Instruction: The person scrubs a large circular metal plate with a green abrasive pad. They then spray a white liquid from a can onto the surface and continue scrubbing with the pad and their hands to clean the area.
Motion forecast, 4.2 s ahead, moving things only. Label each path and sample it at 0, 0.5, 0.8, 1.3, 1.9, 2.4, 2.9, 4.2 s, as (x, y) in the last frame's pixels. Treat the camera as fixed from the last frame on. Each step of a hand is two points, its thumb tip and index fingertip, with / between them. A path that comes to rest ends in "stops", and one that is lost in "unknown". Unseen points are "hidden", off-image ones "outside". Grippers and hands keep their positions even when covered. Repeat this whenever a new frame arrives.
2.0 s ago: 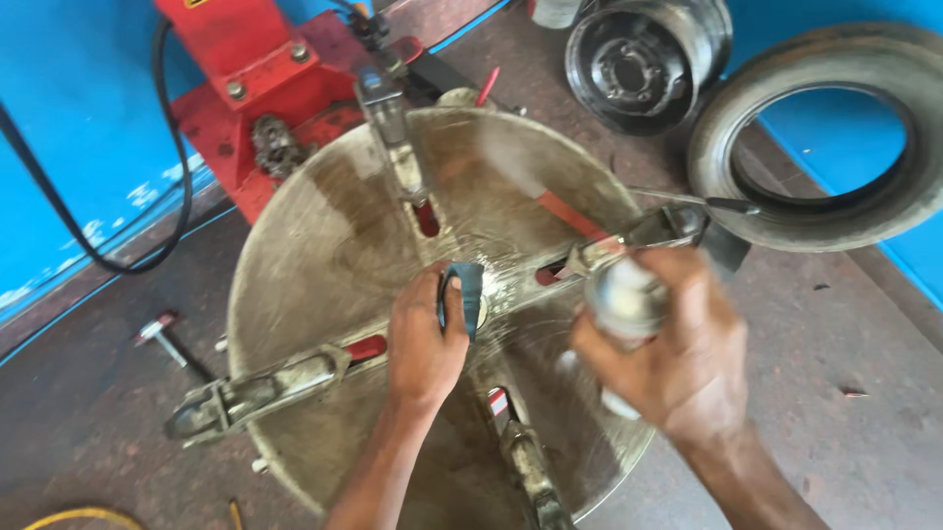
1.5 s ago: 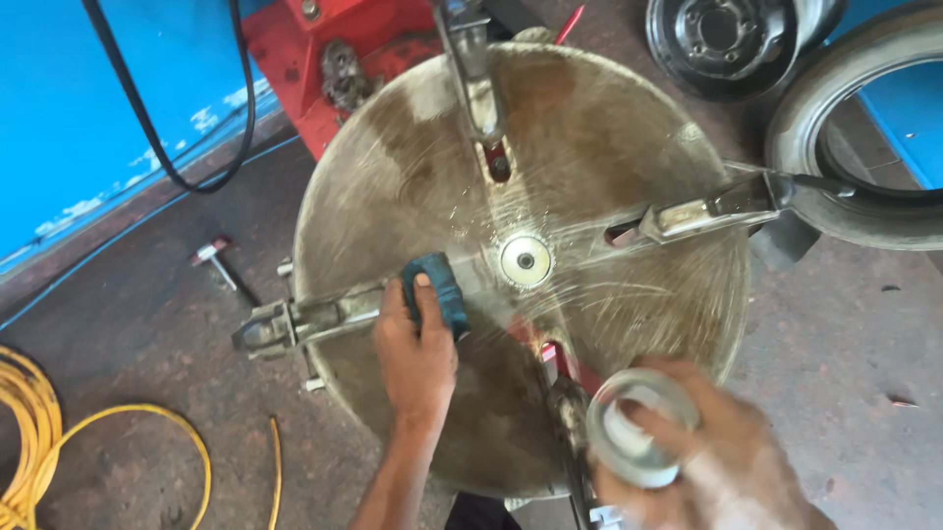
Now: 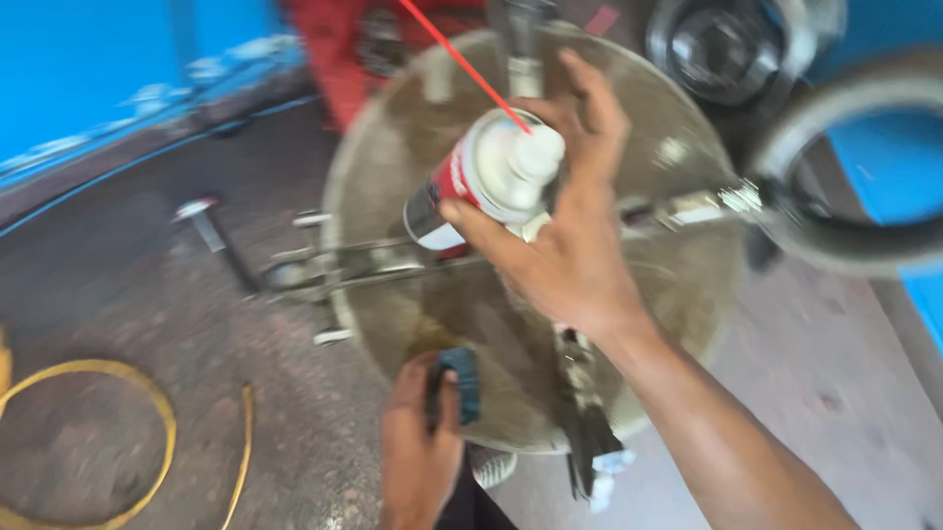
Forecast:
aerosol spray can with red straw: (479, 180) (695, 346) (631, 362) (617, 393) (617, 393) hidden hidden (633, 378)
dark teal sandpaper piece: (457, 386) (585, 294) (595, 279) (660, 299) (593, 342) (644, 250) (586, 291) (607, 277)
left hand: (448, 371)/(445, 353) (598, 284)/(586, 258) (645, 269)/(631, 241) (672, 300)/(660, 264) (540, 256)/(531, 226) (532, 247)/(525, 221) (588, 297)/(582, 270) (624, 295)/(601, 269)
right hand: (466, 215)/(592, 73) (681, 353)/(725, 342) (617, 370)/(647, 366) (686, 393)/(714, 394) (575, 358)/(590, 306) (602, 291)/(614, 249) (575, 345)/(570, 300) (633, 386)/(665, 372)

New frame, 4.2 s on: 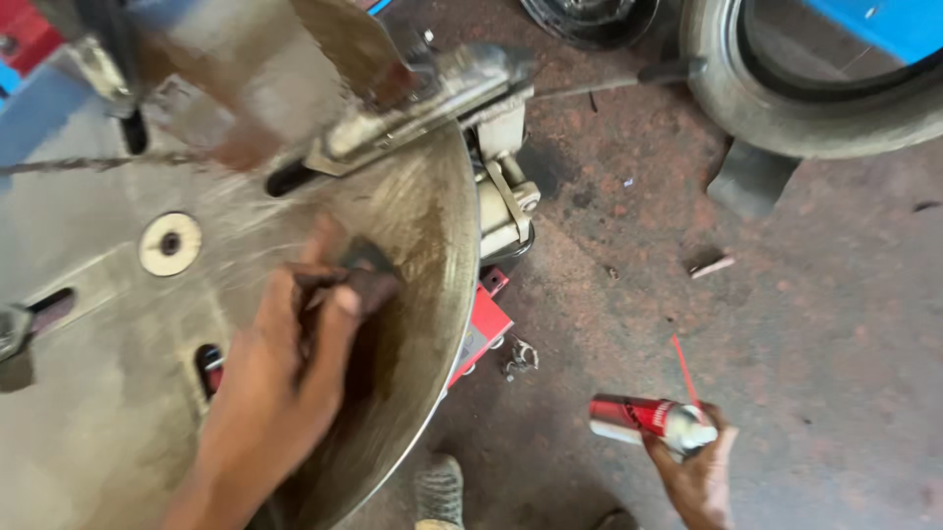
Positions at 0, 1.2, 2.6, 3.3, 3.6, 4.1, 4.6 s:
aerosol spray can with red straw: (648, 423) outside (897, 514) outside outside outside outside
dark teal sandpaper piece: (368, 269) (236, 299) (556, 384) stops
green abrasive pad: (710, 265) (710, 265) (761, 287) (609, 388) (308, 366) (121, 242) (208, 414)
left hand: (359, 297)/(343, 258) (272, 326)/(186, 264) (740, 305)/(732, 299) (571, 435)/(599, 348) (409, 379)/(372, 312) (319, 350)/(264, 248) (403, 450)/(274, 311)
right hand: (645, 436)/(700, 408) outside (894, 491)/outside outside outside outside unknown

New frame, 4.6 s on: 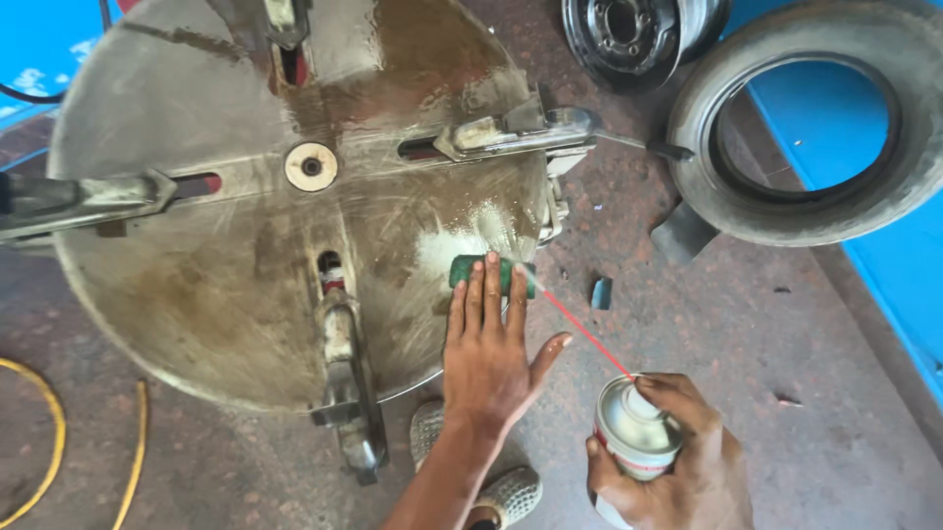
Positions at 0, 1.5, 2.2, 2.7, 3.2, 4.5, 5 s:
aerosol spray can with red straw: (637, 442) outside outside (671, 466) (639, 466) (614, 524) (630, 512)
green abrasive pad: (491, 275) (465, 308) (495, 254) (488, 283) (475, 221) (408, 324) (430, 321)
left hand: (561, 309)/(506, 240) (552, 368)/(483, 297) (565, 325)/(511, 250) (566, 327)/(509, 249) (552, 299)/(496, 223) (514, 367)/(430, 303) (530, 371)/(460, 300)
right hand: (588, 437)/(659, 383) outside/(668, 521) outside/(677, 487) (626, 457)/(704, 406) (595, 470)/(664, 417) outside/(615, 482) (586, 523)/(637, 468)

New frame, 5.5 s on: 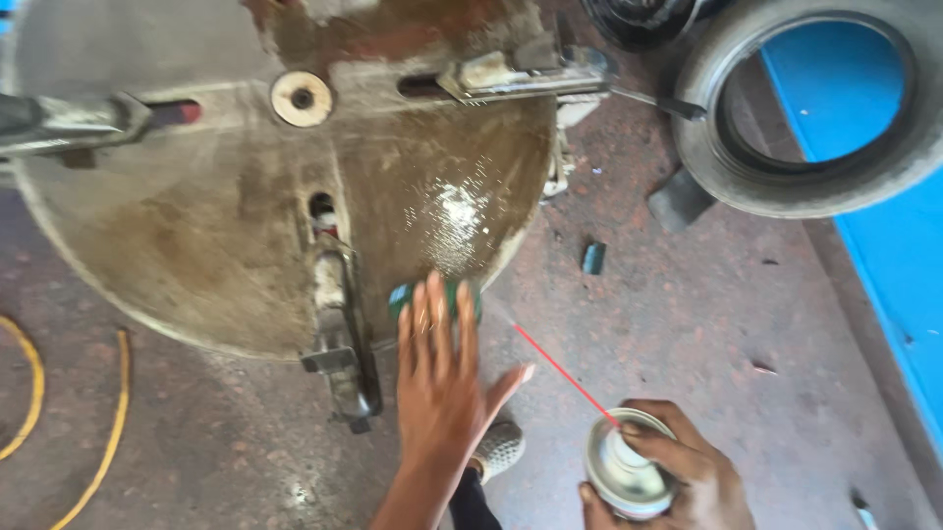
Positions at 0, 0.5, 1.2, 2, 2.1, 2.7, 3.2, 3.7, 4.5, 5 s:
aerosol spray can with red straw: (629, 468) (644, 466) (662, 416) (597, 322) (564, 299) outside outside stops
green abrasive pad: (435, 302) (500, 188) (463, 138) (368, 229) (330, 145) (304, 162) (349, 160) (348, 200) (328, 205) (299, 164)
left hand: (542, 364)/(473, 276) (576, 273)/(506, 194) (539, 193)/(466, 123) (457, 251)/(381, 184) (433, 197)/(360, 141) (414, 214)/(321, 144) (247, 141)/(237, 108) (253, 141)/(232, 79) (249, 150)/(233, 90) (245, 154)/(232, 95)
right hand: (584, 478)/(641, 433) (596, 473)/(662, 425) (618, 406)/(719, 358) (568, 322)/(686, 260) (520, 306)/(632, 228) outside (342, 239)/(340, 174) (349, 251)/(341, 182) (342, 252)/(314, 197) (313, 227)/(303, 166)

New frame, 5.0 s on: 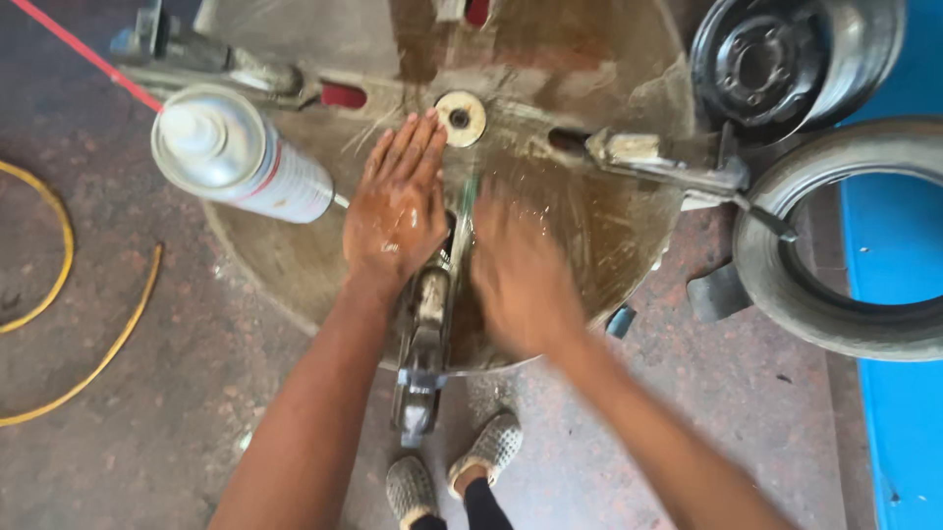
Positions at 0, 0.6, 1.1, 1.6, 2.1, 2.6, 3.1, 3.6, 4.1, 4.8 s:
green abrasive pad: (483, 200) (516, 168) (500, 321) (485, 323) (501, 248) (480, 201) (643, 185) (586, 180) (615, 210) (500, 237)
left hand: (430, 172)/(436, 116) (434, 173)/(439, 117) (435, 166)/(442, 112) (434, 176)/(439, 121) (439, 177)/(443, 117) (440, 174)/(447, 114) (446, 162)/(435, 101) (453, 142)/(440, 83) (448, 142)/(441, 80) (448, 134)/(450, 73)
right hand: (479, 260)/(484, 202) (503, 257)/(508, 207) (524, 335)/(524, 280) (479, 380)/(482, 326) (489, 317)/(493, 267) (489, 237)/(502, 187) (579, 237)/(615, 184) (575, 237)/(583, 181) (584, 271)/(598, 200) (495, 269)/(502, 196)

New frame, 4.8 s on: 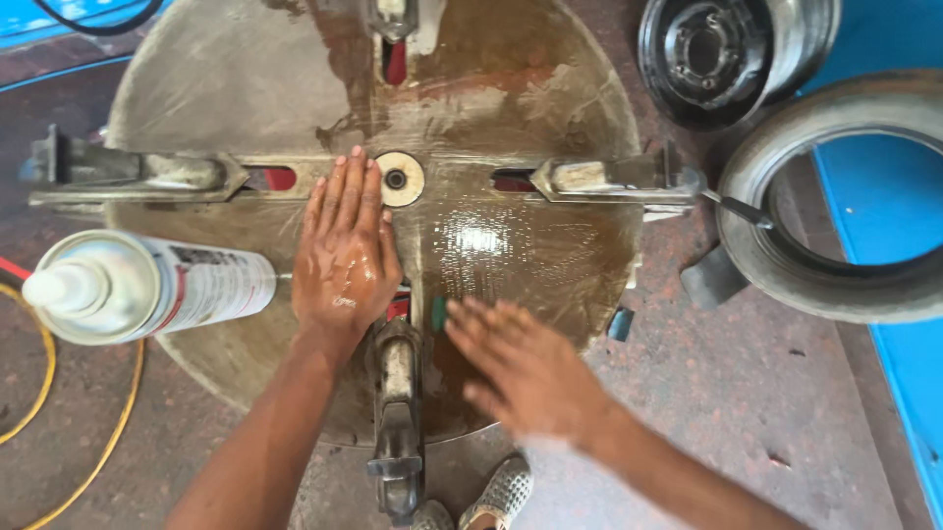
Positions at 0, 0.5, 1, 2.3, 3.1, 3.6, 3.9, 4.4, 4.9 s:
green abrasive pad: (449, 315) (431, 181) (427, 311) (473, 396) (449, 440) (591, 238) (616, 217) (634, 202) (562, 202)
left hand: (381, 222)/(370, 164) (373, 222)/(365, 165) (359, 237)/(361, 168) (369, 247)/(364, 184) (369, 243)/(368, 179) (368, 231)/(368, 175) (376, 228)/(374, 170) (386, 219)/(387, 157) (377, 217)/(382, 157)
right hand: (451, 348)/(444, 275) (426, 291)/(430, 227) (434, 347)/(419, 279) (505, 424)/(497, 366) (467, 512)/(452, 433) (550, 347)/(568, 288) (592, 318)/(596, 272) (638, 260)/(614, 209) (601, 267)/(575, 214)

